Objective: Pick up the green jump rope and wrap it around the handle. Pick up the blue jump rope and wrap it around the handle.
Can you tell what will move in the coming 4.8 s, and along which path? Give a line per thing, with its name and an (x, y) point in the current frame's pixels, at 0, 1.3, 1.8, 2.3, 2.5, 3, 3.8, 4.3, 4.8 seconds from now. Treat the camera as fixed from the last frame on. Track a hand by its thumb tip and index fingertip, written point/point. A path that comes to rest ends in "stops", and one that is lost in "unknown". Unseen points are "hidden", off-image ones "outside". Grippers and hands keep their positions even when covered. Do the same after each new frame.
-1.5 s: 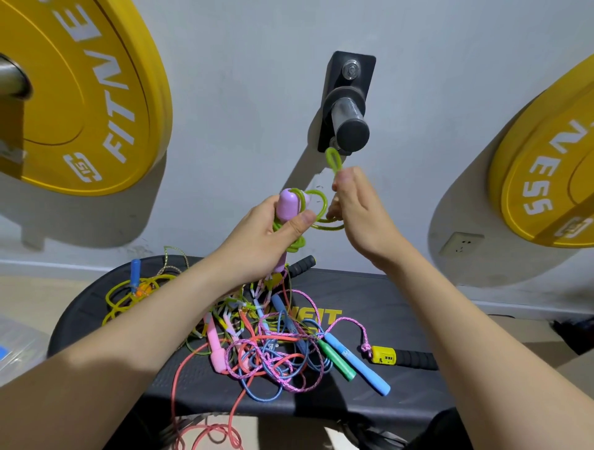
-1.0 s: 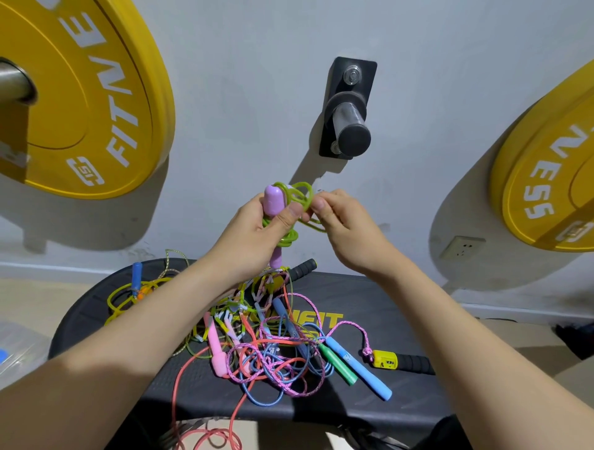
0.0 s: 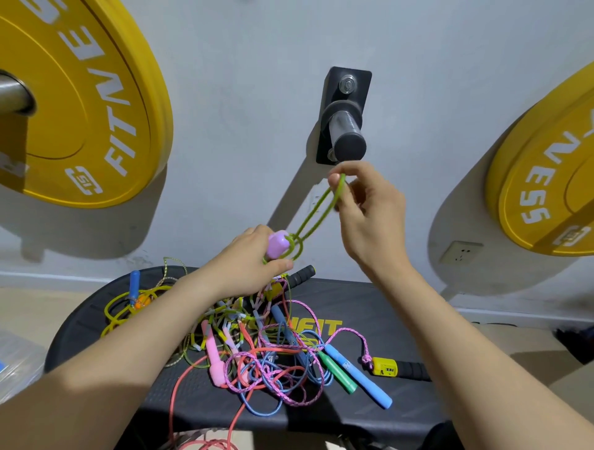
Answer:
green jump rope with lilac handles: (283, 245) (314, 217) (309, 195) (320, 199) stops
pink jump rope with black and yellow handles: (311, 357) (311, 357) (311, 357) (311, 357) (311, 357) (311, 357) (362, 341) (384, 352) outside
left hand: (292, 263)/(272, 250) (325, 129)/(330, 127) (326, 119)/(333, 114) (300, 198)/(315, 194) (272, 327)/(280, 304) (266, 350)/(259, 369) (267, 400)/(272, 383) (257, 376)/(212, 392) (240, 421)/(234, 400)
right hand: (338, 182)/(332, 184) (385, 150)/(370, 123) (367, 137)/(369, 131) (352, 189)/(336, 190) (345, 275)/(347, 287) (364, 370)/(351, 347) (391, 305)/(394, 310) (426, 255)/(434, 262) (368, 381)/(355, 366)

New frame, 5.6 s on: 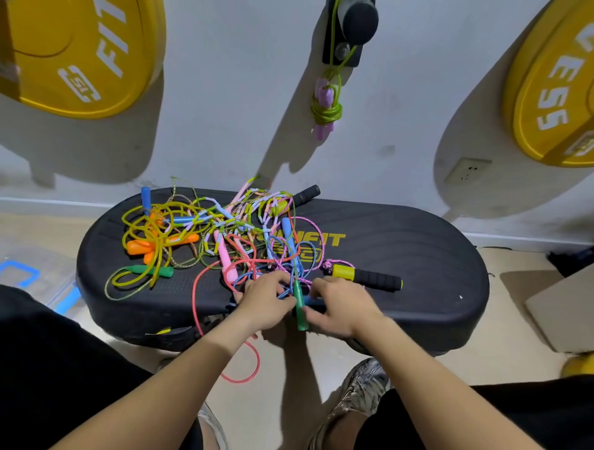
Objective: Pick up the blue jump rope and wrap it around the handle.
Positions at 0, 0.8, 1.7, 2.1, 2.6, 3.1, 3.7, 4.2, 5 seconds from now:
blue jump rope: (291, 260) (291, 283) (272, 244) (290, 203) (315, 179) (300, 222) (307, 184) (292, 202) (276, 218)
left hand: (295, 297)/(293, 283) (282, 284)/(281, 286) (261, 199)/(266, 222) (242, 152)/(261, 152) (313, 288)/(310, 292) (250, 203)/(263, 194) (294, 287)/(294, 253) (278, 242)/(278, 261) (270, 172)/(278, 180)
right hand: (304, 306)/(318, 297) (304, 320)/(294, 269) (340, 257)/(329, 242) (302, 218)/(299, 244) (398, 75)/(373, 92) (311, 228)/(293, 225) (307, 165)/(291, 177) (345, 184)/(331, 193) (286, 204)/(279, 218)

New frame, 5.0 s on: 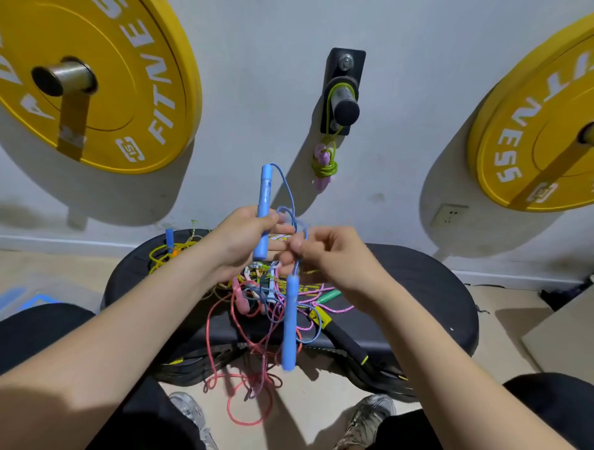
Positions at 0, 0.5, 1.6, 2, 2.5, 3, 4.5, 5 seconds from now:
blue jump rope: (283, 255) (280, 219) (292, 184) (297, 176) (294, 191) (281, 217) (310, 233) (294, 200)
left hand: (281, 218)/(287, 223) (297, 214)/(296, 219) (281, 202)/(285, 205) (287, 195)/(292, 199) (280, 212)/(271, 206) (285, 231)/(281, 227) (289, 237)/(298, 232) (273, 209)/(285, 191)
right hand: (294, 242)/(288, 253) (312, 173)/(319, 195) (331, 164)/(324, 175) (339, 169)/(324, 171) (292, 220)/(296, 223) (280, 216)/(301, 220) (302, 203)/(324, 205) (300, 215)/(305, 228)

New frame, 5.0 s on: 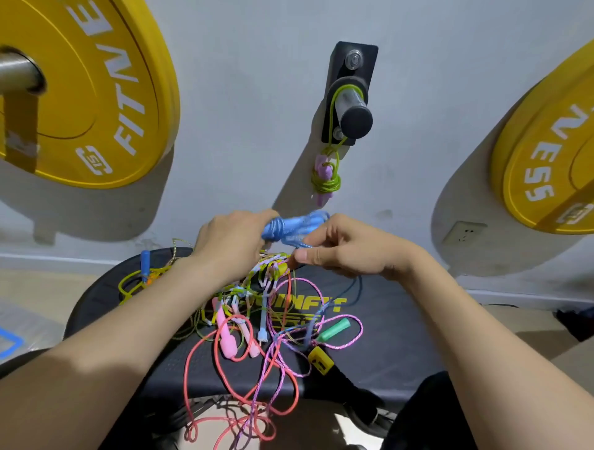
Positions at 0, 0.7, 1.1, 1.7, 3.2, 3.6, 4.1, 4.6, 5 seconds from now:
blue jump rope: (290, 229) (289, 229) (310, 234) (283, 243) (294, 215) (288, 218) (291, 224) stops
left hand: (264, 238)/(279, 216) (252, 235)/(279, 212) (282, 258)/(300, 221) (273, 255)/(279, 237) (301, 210)/(301, 217) (288, 198)/(300, 213) (296, 208)/(297, 226) (297, 220)/(290, 238) (295, 214)/(291, 227)
right hand: (297, 252)/(304, 266) (294, 258)/(316, 273) (311, 215)/(322, 232) (288, 242)/(317, 259) (336, 195)/(331, 199) (321, 199)/(314, 203) (323, 208)/(304, 198) (304, 215)/(313, 213) (308, 205)/(310, 210)

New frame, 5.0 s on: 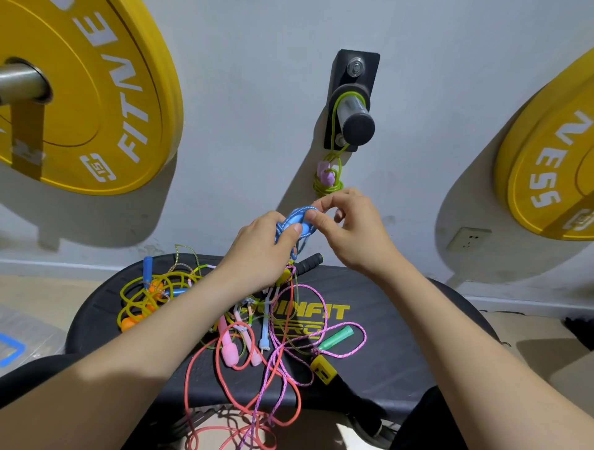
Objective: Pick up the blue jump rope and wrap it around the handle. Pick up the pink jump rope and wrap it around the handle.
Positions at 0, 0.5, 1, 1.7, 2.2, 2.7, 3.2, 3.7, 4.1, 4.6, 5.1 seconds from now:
blue jump rope: (294, 229) (293, 228) (298, 232) (311, 247) (331, 214) (348, 171) (342, 174) (340, 192) stops
pink jump rope with black and yellow handles: (313, 355) (313, 355) (313, 355) (313, 355) (313, 355) (313, 355) (313, 355) (313, 355) (296, 346) (304, 351) (283, 337)
left hand: (297, 221)/(293, 234) (295, 226)/(283, 234) (304, 235)/(289, 229) (310, 254)/(319, 235) (329, 149)/(339, 159) (331, 123)/(340, 113) (301, 177)/(314, 174) (241, 377)/(219, 381) (212, 377)/(201, 372) (197, 396)/(194, 346) (278, 385)/(265, 367)
right hand: (310, 212)/(312, 217) (329, 207)/(317, 210) (317, 229)/(323, 235) (357, 166)/(352, 173) (370, 152)/(372, 132) (380, 137)/(371, 121) (355, 175)/(345, 172) (306, 337)/(303, 333) (309, 387)/(310, 387) (293, 406)/(269, 385) (297, 322)/(297, 320)

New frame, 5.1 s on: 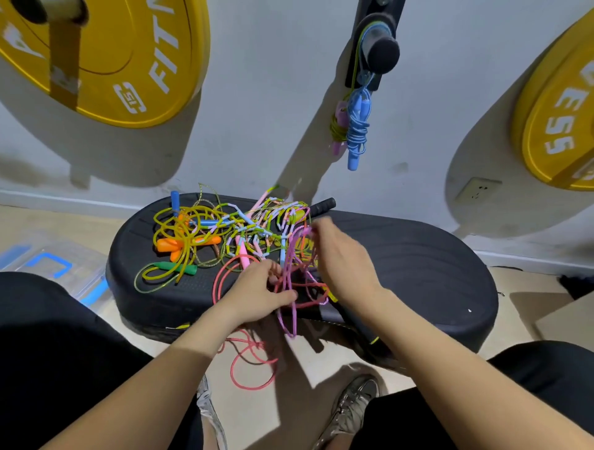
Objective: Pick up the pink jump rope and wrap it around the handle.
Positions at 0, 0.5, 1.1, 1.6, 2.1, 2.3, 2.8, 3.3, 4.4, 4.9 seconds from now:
pink jump rope with black and yellow handles: (297, 264) (332, 197) (282, 247) (293, 270) (291, 251) (296, 258) (312, 235) (307, 204) (316, 245) (307, 240)
left hand: (295, 293)/(283, 280) (314, 242)/(324, 257) (282, 164)/(300, 178) (310, 260)/(315, 274) (289, 205)/(305, 213) (312, 242)/(328, 243) (301, 215)/(316, 218) (358, 136)/(360, 151) (293, 213)/(301, 227) (332, 227)/(325, 225)
right hand: (314, 237)/(314, 236) (411, 130)/(395, 133) (300, 236)/(290, 249) (357, 195)/(342, 204) (322, 274)/(324, 287) (336, 208)/(330, 225) (405, 197)/(398, 188) (320, 208)/(326, 219) (367, 168)/(355, 186) (389, 168)/(379, 197)

